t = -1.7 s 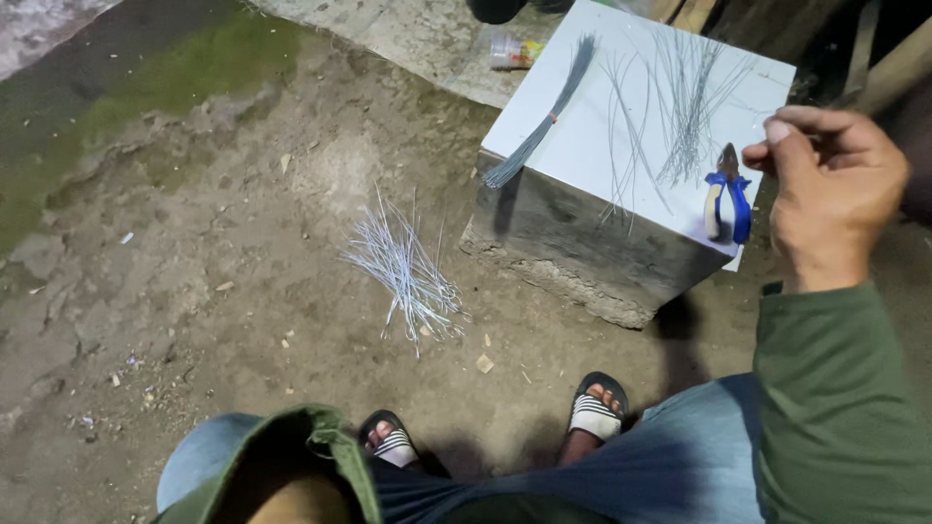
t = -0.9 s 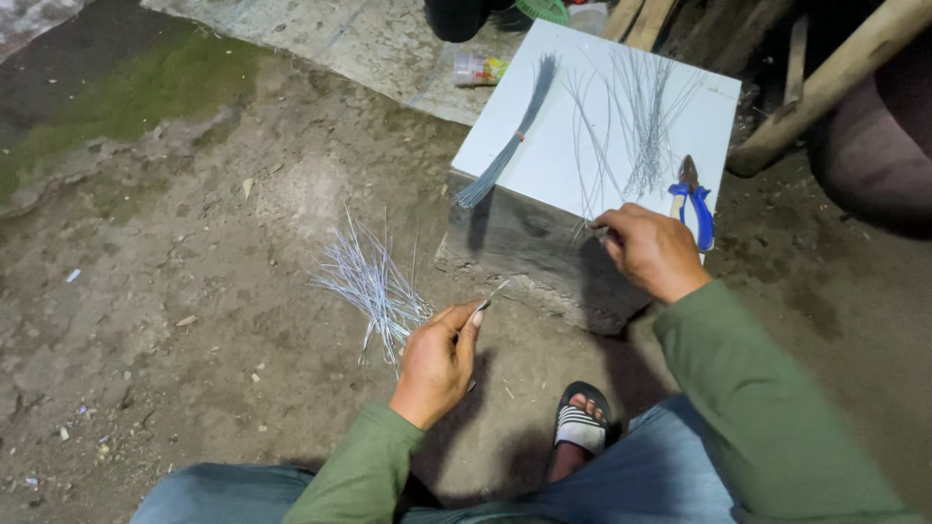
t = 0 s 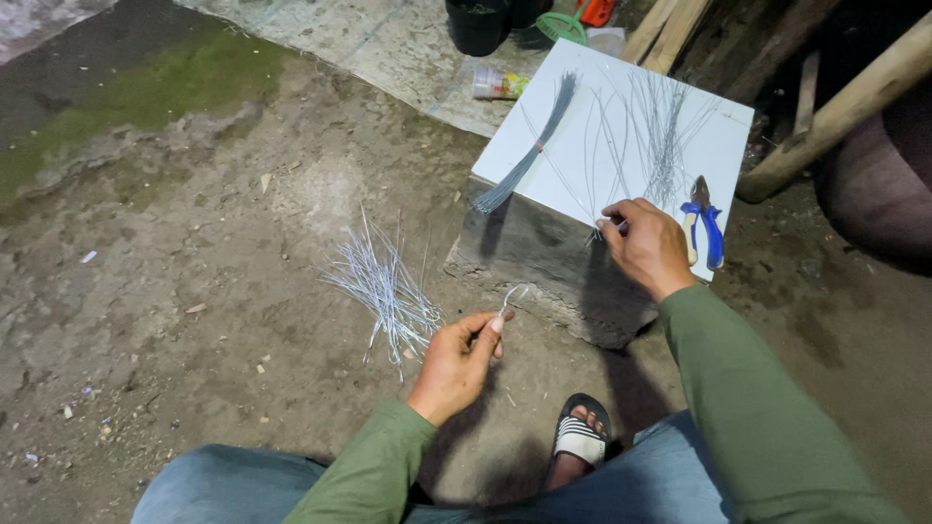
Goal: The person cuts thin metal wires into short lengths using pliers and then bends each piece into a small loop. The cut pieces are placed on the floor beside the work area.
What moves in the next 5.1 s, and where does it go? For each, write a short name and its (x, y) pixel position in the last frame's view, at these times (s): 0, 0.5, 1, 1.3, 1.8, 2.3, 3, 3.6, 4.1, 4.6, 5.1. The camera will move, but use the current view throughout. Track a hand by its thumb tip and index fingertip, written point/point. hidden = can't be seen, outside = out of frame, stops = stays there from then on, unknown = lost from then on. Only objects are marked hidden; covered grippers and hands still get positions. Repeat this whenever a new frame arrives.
thin metal wire strands: (505, 304) (505, 304) (480, 265) (464, 274) (490, 278) (494, 283) (510, 285) (505, 280) (509, 293) (490, 275) (506, 318)
left hand: (499, 326)/(510, 317) (501, 322)/(509, 311) (473, 290)/(486, 278) (461, 287)/(474, 274) (478, 300)/(481, 288) (489, 297)/(497, 292) (498, 301)/(500, 282) (486, 300)/(487, 290) (489, 312)/(494, 303) (477, 292)/(478, 284) (495, 329)/(494, 319)
right hand: (589, 213)/(597, 207) (583, 178)/(591, 179) (598, 213)/(606, 202) (527, 298)/(533, 283) (502, 323)/(502, 310) (496, 321)/(504, 312) (531, 276)/(521, 280) (538, 274)/(517, 274) (534, 281)/(529, 285) (495, 313)/(492, 297) (520, 303)/(522, 295)

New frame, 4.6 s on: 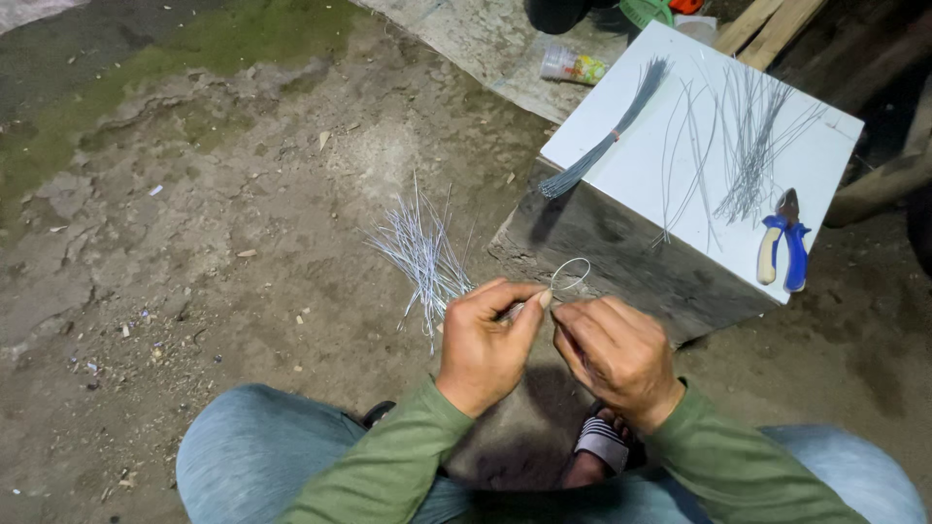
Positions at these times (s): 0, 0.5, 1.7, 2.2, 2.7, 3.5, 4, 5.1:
thin metal wire strands: (559, 284) (572, 334) (554, 306) (542, 292) (552, 348) (534, 291) (526, 293) (530, 346)
left hand: (543, 301)/(544, 292) (559, 345)/(559, 333) (523, 317)/(532, 305) (520, 306)/(521, 296) (528, 358)/(540, 349) (508, 306)/(510, 291) (504, 310)/(506, 298) (509, 353)/(505, 343)
right hand: (558, 326)/(559, 309) (591, 321)/(593, 312) (559, 328)/(556, 325) (550, 324)/(554, 308) (560, 335)/(565, 332) (542, 310)/(530, 312) (534, 314)/(527, 316) (532, 329)/(536, 350)

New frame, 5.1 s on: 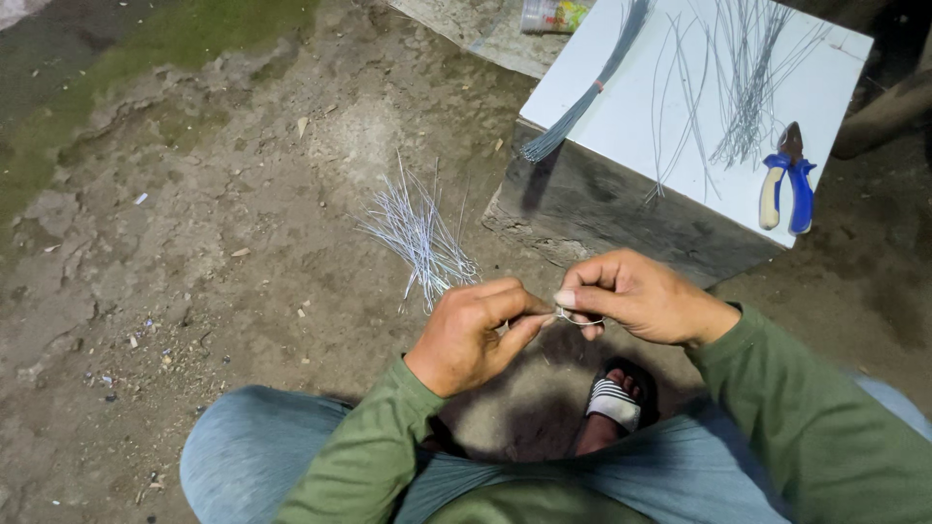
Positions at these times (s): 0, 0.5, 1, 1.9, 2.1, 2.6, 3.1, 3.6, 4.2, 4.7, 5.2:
blue and cream handled pliers: (788, 173) (788, 173) (788, 173) (788, 173) (788, 173) (788, 173) (788, 173) (788, 173) (788, 173) (788, 173) (772, 163)
thin metal wire strands: (565, 314) (560, 299) (545, 290) (549, 286) (546, 287) (547, 279) (555, 293) (562, 289) (541, 253) (509, 253) (477, 210)
left hand: (546, 324)/(540, 314) (540, 312)/(539, 301) (526, 303)/(521, 295) (527, 293)/(528, 291) (530, 294)/(529, 297) (533, 287)/(534, 289) (541, 300)/(534, 294) (542, 298)/(538, 290) (523, 272)/(504, 260) (528, 279)/(530, 270) (491, 263)/(494, 249)
right hand: (564, 296)/(570, 318) (564, 286)/(557, 292) (558, 303)/(554, 274) (564, 309)/(558, 276) (555, 301)/(557, 276) (556, 289)/(558, 270) (565, 292)/(567, 303) (577, 277)/(563, 296) (572, 256)/(557, 269) (545, 270)/(535, 266) (738, 177)/(806, 164)

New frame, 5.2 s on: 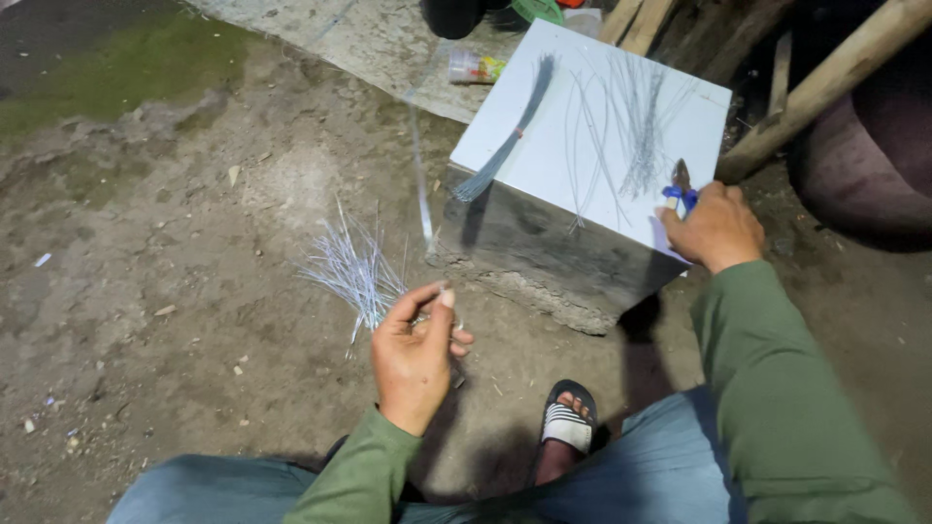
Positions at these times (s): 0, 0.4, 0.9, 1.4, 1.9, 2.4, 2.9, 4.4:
blue and cream handled pliers: (680, 194) (691, 196) (570, 242) (456, 327) (446, 326) (447, 326) (451, 334) (467, 326)
thin metal wire strands: (431, 250) (456, 260) (432, 264) (422, 268) (419, 266) (418, 268) (425, 267) (445, 257)
left hand: (449, 301)/(450, 287) (456, 311)/(453, 292) (419, 307)/(415, 298) (406, 307)/(401, 296) (403, 303)/(398, 295) (400, 306)/(396, 297) (405, 308)/(412, 301) (411, 303)/(424, 307)
right hand: (655, 206)/(707, 192) (678, 201)/(735, 191) (573, 265)/(576, 252) (472, 349)/(472, 329) (464, 346)/(466, 327) (466, 345)/(476, 337) (467, 350)/(467, 331) (484, 336)/(474, 316)

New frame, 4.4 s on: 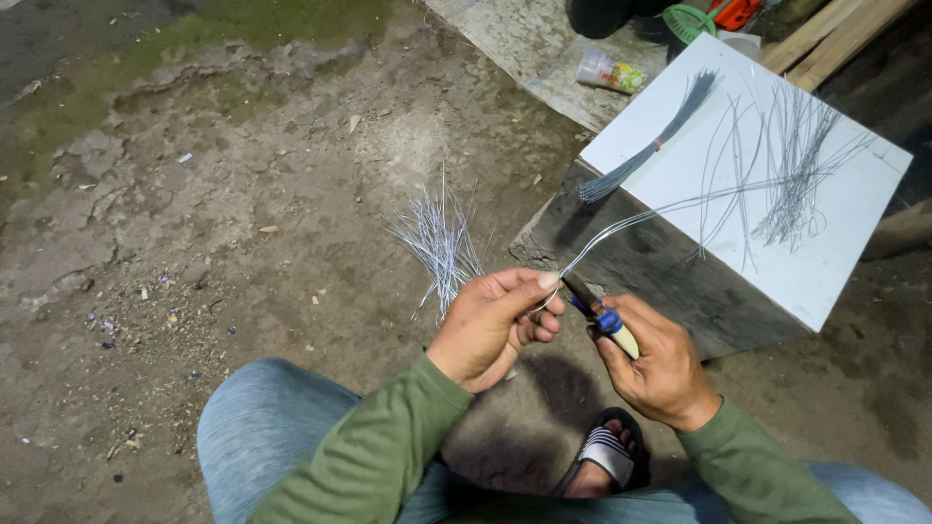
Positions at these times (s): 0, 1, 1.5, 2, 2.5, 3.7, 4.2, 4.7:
blue and cream handled pliers: (604, 319) (594, 318) (605, 311) (860, 225) (880, 302) (888, 294) stops
thin metal wire strands: (597, 240) (579, 233) (584, 228) (573, 223) (555, 349) (675, 317) (634, 308) (540, 258)
left hand: (546, 278)/(556, 287) (540, 287)/(540, 274) (541, 277)/(551, 276) (529, 274)/(546, 269) (559, 335)/(565, 336) (610, 375)/(612, 397) (611, 392)/(619, 397) (531, 290)/(540, 287)
right hand: (602, 336)/(598, 312) (589, 340)/(590, 324) (593, 333)/(589, 312) (832, 243)/(854, 255) (846, 292)/(899, 306) (643, 346)/(634, 333) (622, 343)/(612, 325) (663, 328)/(668, 312)

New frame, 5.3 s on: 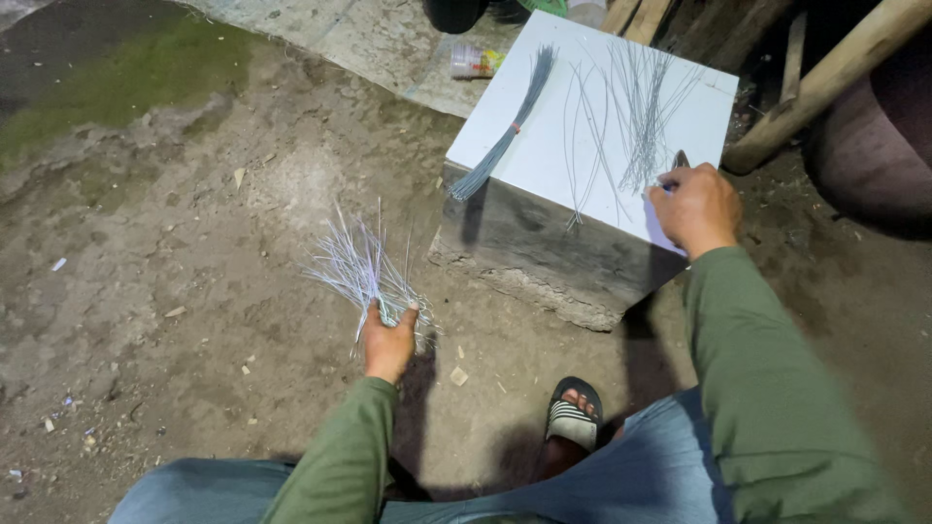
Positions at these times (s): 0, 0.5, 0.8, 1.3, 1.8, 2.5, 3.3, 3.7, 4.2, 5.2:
thin metal wire strands: (658, 172) (666, 143) (687, 187) (704, 235) (519, 278) (504, 294) (483, 281) (457, 258) (498, 283) (515, 290)
left hand: (423, 288)/(368, 280) (436, 287)/(396, 258) (477, 309)/(458, 271) (555, 344)/(539, 296) (509, 305)/(517, 301) (499, 309)/(507, 308) (477, 302)/(485, 284) (458, 283)/(468, 262) (481, 299)/(482, 280) (503, 309)/(519, 310)
right hand: (649, 187)/(660, 178) (685, 146)/(693, 151) (722, 186)/(729, 194) (719, 259)/(726, 253) (532, 264)/(531, 271) (601, 208)/(596, 203) (553, 227)/(549, 202) (615, 215)/(602, 203) (527, 290)/(540, 254) (530, 274)/(536, 249)

